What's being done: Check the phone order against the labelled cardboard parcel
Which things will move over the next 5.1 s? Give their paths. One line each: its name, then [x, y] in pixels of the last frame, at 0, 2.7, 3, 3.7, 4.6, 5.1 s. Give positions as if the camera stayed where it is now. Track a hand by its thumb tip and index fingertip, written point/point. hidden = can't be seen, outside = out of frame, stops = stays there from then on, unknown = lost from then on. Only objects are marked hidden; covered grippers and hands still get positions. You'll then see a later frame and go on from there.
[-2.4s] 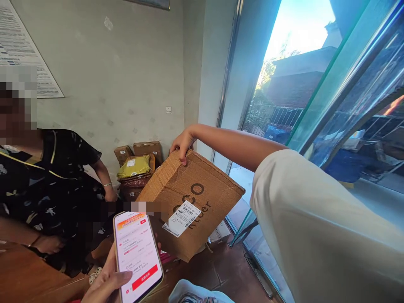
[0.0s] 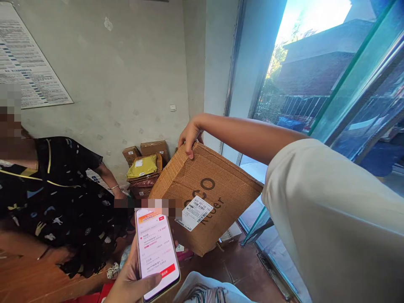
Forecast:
smartphone: [157, 251] outside outside outside outside outside
flat labelled cardboard parcel: [202, 198] [58, 231] stops
left hand: [166, 271]/[143, 227] outside outside outside outside outside

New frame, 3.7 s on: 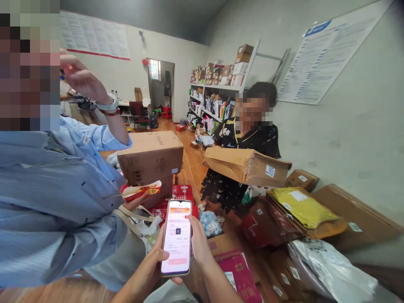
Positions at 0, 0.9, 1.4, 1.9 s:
smartphone: [177, 238] [181, 238] [174, 234] [165, 231]
left hand: [169, 251]/[170, 216] [174, 250]/[173, 214] [162, 240]/[163, 213] [154, 241]/[152, 211]
right hand: [189, 212]/[183, 218] [189, 206]/[185, 204] [180, 207]/[174, 201] [170, 206]/[161, 198]

